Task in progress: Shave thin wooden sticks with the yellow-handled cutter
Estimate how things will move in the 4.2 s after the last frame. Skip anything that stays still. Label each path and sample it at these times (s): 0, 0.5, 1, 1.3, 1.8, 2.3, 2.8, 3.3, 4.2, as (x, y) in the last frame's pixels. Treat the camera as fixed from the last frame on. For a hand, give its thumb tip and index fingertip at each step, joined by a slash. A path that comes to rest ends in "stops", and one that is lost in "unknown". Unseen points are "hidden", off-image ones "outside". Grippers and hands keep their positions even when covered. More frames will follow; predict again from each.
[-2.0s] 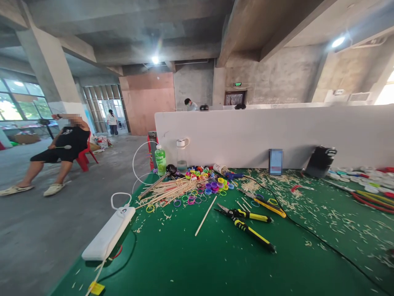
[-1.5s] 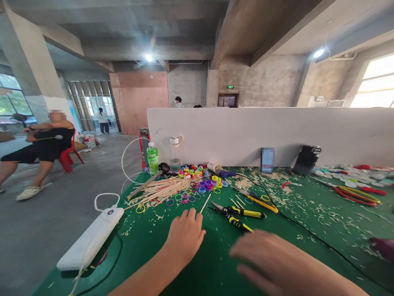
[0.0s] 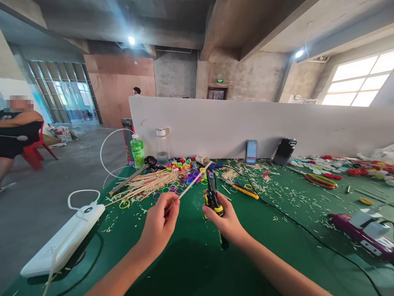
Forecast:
thin wooden stick: (188, 187) (176, 181) (197, 195) (202, 201) stops
yellow-and-black cutting pliers: (213, 203) (211, 209) stops
left hand: (178, 203)/(178, 202) (169, 202)/(170, 196) (182, 217)/(186, 207) (185, 219)/(193, 211) (186, 220)/(194, 213) (188, 222)/(195, 215) (188, 218)/(191, 211) stops
right hand: (202, 207)/(203, 196) (202, 214)/(201, 196) (201, 215)/(200, 199) (201, 219)/(199, 201) (200, 217)/(198, 203) (203, 217)/(203, 212) (201, 219)/(198, 203) (201, 218)/(198, 201) (203, 217)/(201, 207)

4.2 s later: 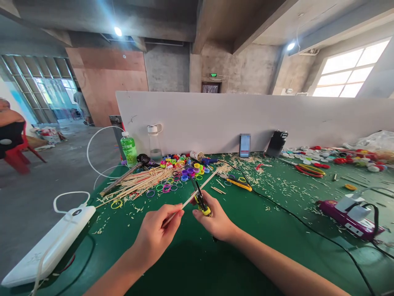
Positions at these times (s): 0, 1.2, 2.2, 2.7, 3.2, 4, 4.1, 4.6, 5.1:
thin wooden stick: (192, 197) (191, 197) (190, 198) (187, 191) (190, 196) stops
left hand: (179, 215)/(182, 208) (180, 215)/(183, 209) (176, 211)/(180, 208) (173, 199)/(177, 211) (180, 206)/(179, 210) (178, 204)/(178, 208) stops
right hand: (195, 212)/(193, 202) (201, 215)/(197, 206) (196, 216)/(191, 197) (195, 212)/(192, 194) (196, 208)/(194, 194) (197, 207)/(195, 195) stops

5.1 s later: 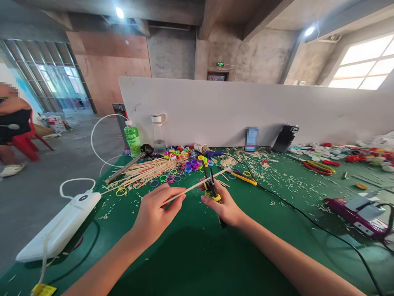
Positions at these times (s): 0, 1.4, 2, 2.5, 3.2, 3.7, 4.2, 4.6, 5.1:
thin wooden stick: (194, 187) (194, 186) (191, 185) (190, 187) (195, 182) (206, 174) stops
yellow-and-black cutting pliers: (212, 191) (212, 191) (210, 188) (213, 188) (217, 186) stops
right hand: (203, 197)/(201, 188) (202, 198)/(200, 185) (206, 195)/(204, 190) (208, 195)/(205, 189) (207, 189)/(207, 183) (207, 188)/(208, 180) (209, 193)/(208, 181) (209, 189)/(209, 183) (211, 190)/(209, 184)

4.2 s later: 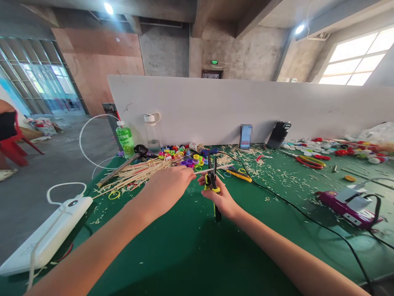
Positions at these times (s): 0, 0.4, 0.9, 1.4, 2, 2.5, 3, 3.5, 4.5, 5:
left hand: (191, 176)/(190, 182) (190, 178)/(189, 182) (187, 177)/(185, 182) (193, 175)/(189, 179) (191, 177)/(186, 183) (191, 176)/(185, 182) (188, 179)/(189, 183) (192, 178)/(188, 184) (189, 185)/(190, 188) (191, 185)/(189, 190)
right hand: (203, 192)/(202, 180) (203, 188)/(203, 182) (205, 189)/(203, 183) (202, 188)/(202, 181) (202, 185)/(200, 180) (205, 188)/(202, 182) (206, 197)/(199, 181) (202, 185)/(202, 182) (202, 187)/(199, 175) (198, 185)/(198, 183)

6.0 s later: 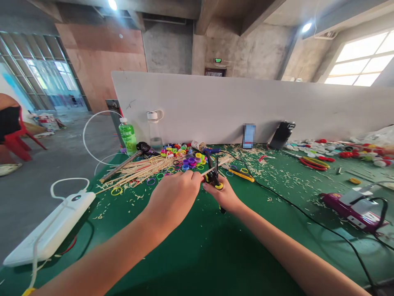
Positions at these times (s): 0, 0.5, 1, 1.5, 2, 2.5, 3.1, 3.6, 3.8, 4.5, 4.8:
right hand: (203, 184)/(203, 181) (207, 186)/(205, 181) (205, 190)/(202, 179) (202, 188)/(201, 182) (207, 188)/(205, 184) (207, 188)/(205, 186) (201, 189)/(201, 172) (206, 189)/(204, 182) (208, 190)/(206, 182) (205, 189)/(203, 181) (204, 192)/(201, 173)

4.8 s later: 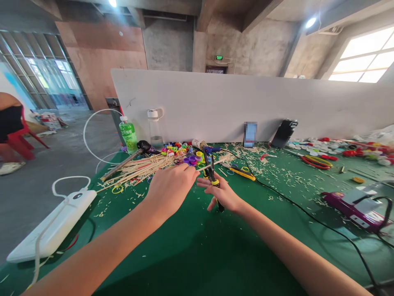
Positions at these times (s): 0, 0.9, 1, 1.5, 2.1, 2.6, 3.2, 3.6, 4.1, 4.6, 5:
right hand: (205, 190)/(201, 171) (204, 188)/(201, 172) (203, 185)/(201, 174) (201, 187)/(201, 177) (203, 182)/(205, 179) (203, 180)/(204, 182) (201, 184)/(199, 175) (201, 184)/(202, 179) (202, 185)/(200, 176) (206, 185)/(203, 181) (204, 185)/(204, 177)

